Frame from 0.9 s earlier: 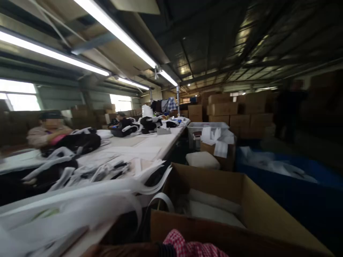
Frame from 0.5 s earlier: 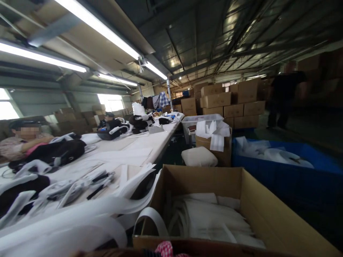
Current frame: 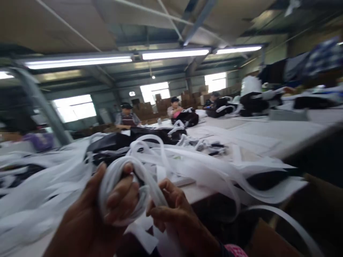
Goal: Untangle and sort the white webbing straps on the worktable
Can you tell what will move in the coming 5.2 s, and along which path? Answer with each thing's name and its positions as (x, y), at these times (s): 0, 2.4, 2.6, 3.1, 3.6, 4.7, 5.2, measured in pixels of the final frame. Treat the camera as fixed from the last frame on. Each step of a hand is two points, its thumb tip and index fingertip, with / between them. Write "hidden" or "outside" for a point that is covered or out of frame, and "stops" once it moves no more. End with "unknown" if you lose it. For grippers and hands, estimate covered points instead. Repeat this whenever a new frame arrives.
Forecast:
coiled white-wrapped strap: (129, 187) (83, 222) (91, 220) (81, 225) (82, 221) stops
right hand: (149, 212)/(154, 199) (95, 215)/(78, 220) (98, 220)/(92, 219) (100, 212)/(86, 220) (92, 226)/(87, 225) (108, 201)/(98, 205) (98, 214)/(93, 219)

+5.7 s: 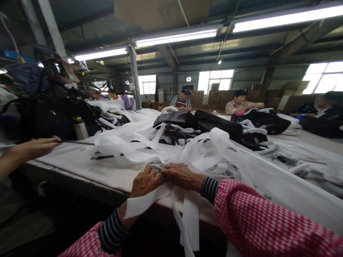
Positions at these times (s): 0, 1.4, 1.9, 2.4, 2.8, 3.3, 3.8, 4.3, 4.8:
coiled white-wrapped strap: (156, 170) hidden (183, 157) (194, 182) (177, 184) (174, 181) (166, 179) (157, 176) (151, 171)
thin white tie strip: hidden hidden hidden (213, 199) (215, 190) (201, 242) (193, 228) (190, 219) (178, 221)
right hand: (167, 176)/(164, 179) (232, 184)/(229, 181) (238, 185)/(238, 190) (224, 186)/(224, 190) (216, 161)/(217, 166) (177, 176)/(183, 180) (172, 173)/(172, 176) (162, 179)/(165, 167) (153, 182)/(152, 186)

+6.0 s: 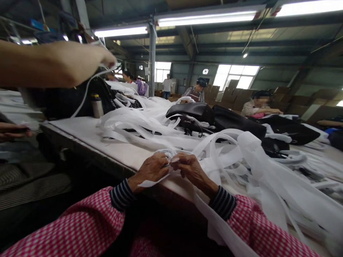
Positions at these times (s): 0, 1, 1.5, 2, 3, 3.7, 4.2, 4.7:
thin white tie strip: (160, 178) (168, 170) (163, 167) (165, 162) (168, 173) (170, 170) (165, 167) (165, 172)
left hand: (170, 168)/(169, 169) (165, 155)/(163, 159) (166, 151)/(162, 156) (166, 154)/(164, 155) (164, 153)/(162, 158) (163, 154)/(162, 158) (160, 154)/(161, 158) (163, 169)/(165, 161)
right hand: (171, 164)/(171, 167) (167, 155)/(170, 160) (166, 159)/(168, 161) (166, 158)/(168, 162) (165, 162)/(169, 161) (165, 162)/(164, 164) (163, 165)/(170, 170) (163, 162)/(169, 166)

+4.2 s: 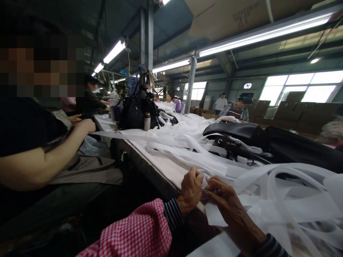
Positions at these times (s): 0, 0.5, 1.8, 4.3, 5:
coiled white-wrapped strap: (204, 187) (203, 184) (205, 179) outside (275, 202)
left hand: (200, 174)/(200, 179) (204, 192)/(206, 184) (206, 193)/(209, 193) unknown
right hand: (204, 188)/(212, 197) (204, 184)/(210, 192) (211, 179)/(214, 187) outside outside

